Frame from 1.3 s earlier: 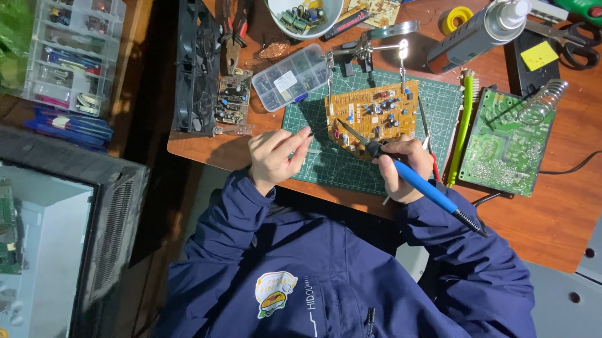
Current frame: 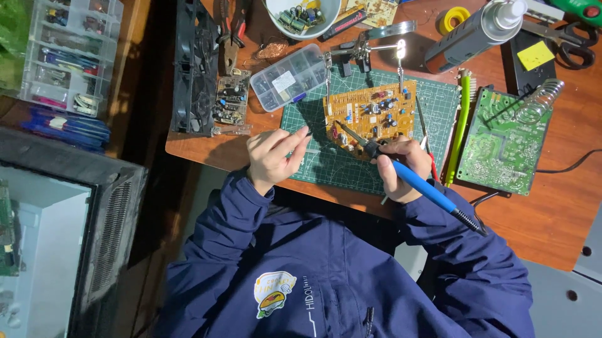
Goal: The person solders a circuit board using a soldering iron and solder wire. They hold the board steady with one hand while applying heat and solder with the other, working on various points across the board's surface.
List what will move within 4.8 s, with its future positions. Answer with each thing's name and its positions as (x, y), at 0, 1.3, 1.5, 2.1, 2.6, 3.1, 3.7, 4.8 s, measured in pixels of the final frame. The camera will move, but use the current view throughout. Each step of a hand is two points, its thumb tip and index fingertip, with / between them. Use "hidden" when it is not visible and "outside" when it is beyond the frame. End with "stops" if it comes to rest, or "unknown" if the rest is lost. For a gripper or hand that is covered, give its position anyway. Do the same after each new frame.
blue soldering iron: (407, 175) (438, 185) (465, 208) (471, 216) (475, 213) (473, 211) (469, 207) (465, 197)
thin dark tweezers: (309, 133) (311, 133) (328, 144) (373, 174) (377, 172) (377, 171) (379, 171) (375, 178)
left hand: (305, 136)/(308, 131) (305, 131)/(306, 125) (298, 126)/(300, 123) (369, 176)/(369, 172) (373, 176)/(367, 177) (371, 175)/(365, 177) (372, 177)/(367, 180) (369, 178)/(376, 176)
right hand: (383, 157)/(381, 151) (416, 165)/(415, 154) (434, 183)/(429, 173) (447, 199)/(437, 184) (461, 196)/(449, 180) (457, 191)/(446, 178) (453, 187)/(445, 174) (444, 175)/(436, 164)

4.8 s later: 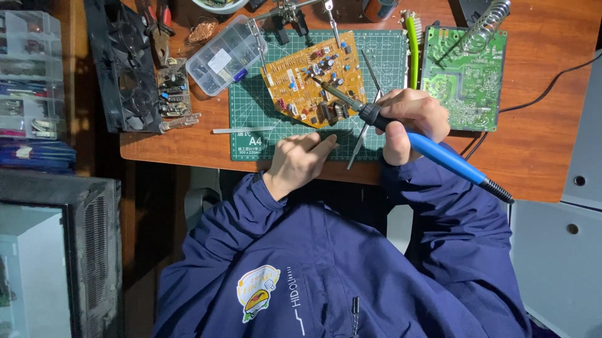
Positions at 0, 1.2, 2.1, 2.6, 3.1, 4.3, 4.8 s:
blue soldering iron: (414, 141) (377, 130) (371, 131) (367, 132) (360, 125) (365, 142) (364, 142)
thin dark tweezers: (335, 145) (255, 112) stops
left hand: (329, 146)/(337, 142) (253, 112)/(254, 109) (259, 115)/(260, 111) (259, 115)/(261, 110) (259, 114)/(262, 111) (254, 115)/(255, 109) (254, 115)/(255, 110)
right hand: (388, 123)/(380, 113) (354, 112)/(349, 110) (350, 119)/(344, 115) (346, 119)/(340, 115) (332, 112)/(342, 103) (332, 128)/(338, 121) (331, 127)/(338, 120)

